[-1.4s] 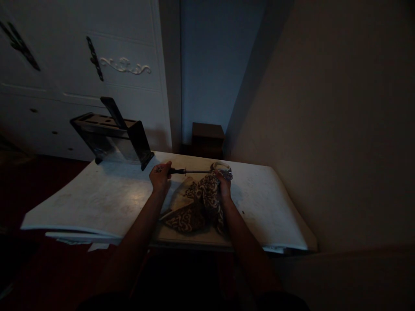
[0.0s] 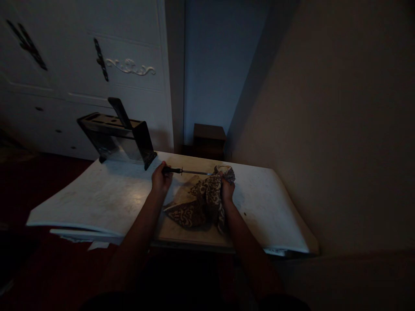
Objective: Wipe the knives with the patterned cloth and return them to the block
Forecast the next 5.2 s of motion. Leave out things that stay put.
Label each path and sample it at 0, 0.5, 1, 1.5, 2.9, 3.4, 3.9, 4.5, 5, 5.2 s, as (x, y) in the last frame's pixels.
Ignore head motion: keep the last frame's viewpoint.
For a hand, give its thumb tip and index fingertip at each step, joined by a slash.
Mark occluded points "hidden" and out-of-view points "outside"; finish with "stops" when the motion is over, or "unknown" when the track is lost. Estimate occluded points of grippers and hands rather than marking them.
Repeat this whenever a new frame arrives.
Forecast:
black-handled honing steel: (193, 173) (197, 170) (200, 171) (203, 174) (207, 162) (211, 160) (215, 166) (213, 168) (206, 165) (206, 165)
left hand: (166, 163)/(164, 165) (178, 166)/(174, 161) (181, 168)/(178, 165) (186, 172)/(182, 174) (195, 173)/(196, 178) (199, 175)/(200, 180) (201, 183)/(200, 180) (203, 183)/(204, 181) (199, 176)/(201, 181) (198, 175)/(201, 179)

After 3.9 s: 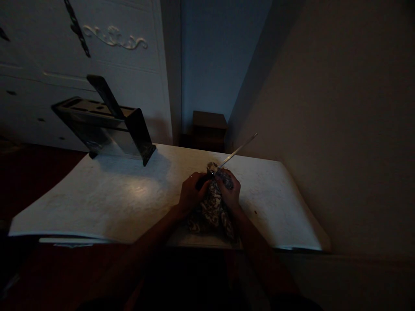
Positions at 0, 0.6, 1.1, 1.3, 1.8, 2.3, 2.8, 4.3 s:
black-handled honing steel: (224, 162) (222, 165) (215, 162) (215, 161) (215, 162) (219, 161) stops
left hand: (209, 182)/(207, 178) (212, 182)/(212, 179) (208, 175)/(209, 179) (207, 173)/(209, 177) (208, 175)/(208, 178) (209, 178)/(209, 176) (207, 180)/(207, 177) (209, 176)/(207, 173)

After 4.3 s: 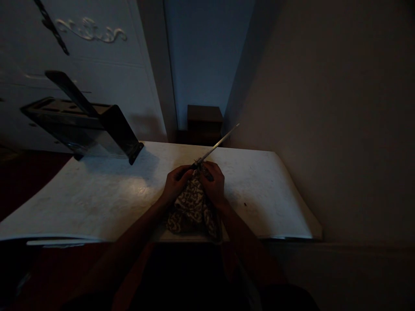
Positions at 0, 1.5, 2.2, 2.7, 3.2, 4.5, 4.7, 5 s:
left hand: (194, 171)/(194, 168) (194, 172)/(191, 169) (195, 180)/(196, 171) (196, 180)/(198, 170) (196, 178)/(197, 170) (193, 171)/(193, 177) (191, 169)/(195, 175) (191, 169)/(197, 176)
right hand: (200, 173)/(200, 164) (203, 168)/(205, 163) (202, 170)/(205, 164) (202, 171)/(207, 166) (203, 171)/(209, 166) (202, 171)/(209, 166) (205, 168)/(213, 165) (203, 169)/(209, 166)

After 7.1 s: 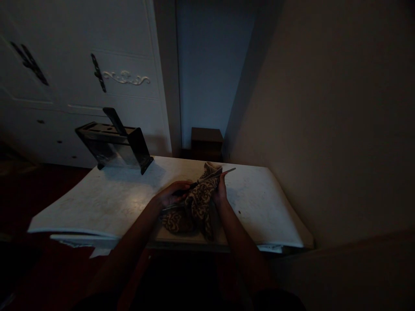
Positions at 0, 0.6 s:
black-handled honing steel: (205, 180) (206, 166)
left hand: (189, 187)/(192, 187) (191, 186)/(194, 179)
right hand: (225, 170)/(206, 172) (215, 176)/(208, 174)

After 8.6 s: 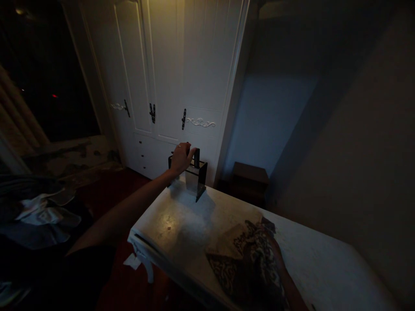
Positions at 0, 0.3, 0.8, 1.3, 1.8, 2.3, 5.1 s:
brown patterned cloth: hidden (249, 260) (248, 261) (248, 260) (248, 259) (248, 258) (260, 262)
black-handled cleaver: (196, 166) (196, 166) (195, 166) (195, 163) (195, 148) (197, 136) (263, 214)
left hand: (194, 149)/(191, 147) (199, 158)/(194, 157) (199, 160)/(194, 160) (199, 155)/(194, 156) (199, 138)/(195, 138) (201, 119)/(196, 119) (256, 231)/(252, 229)

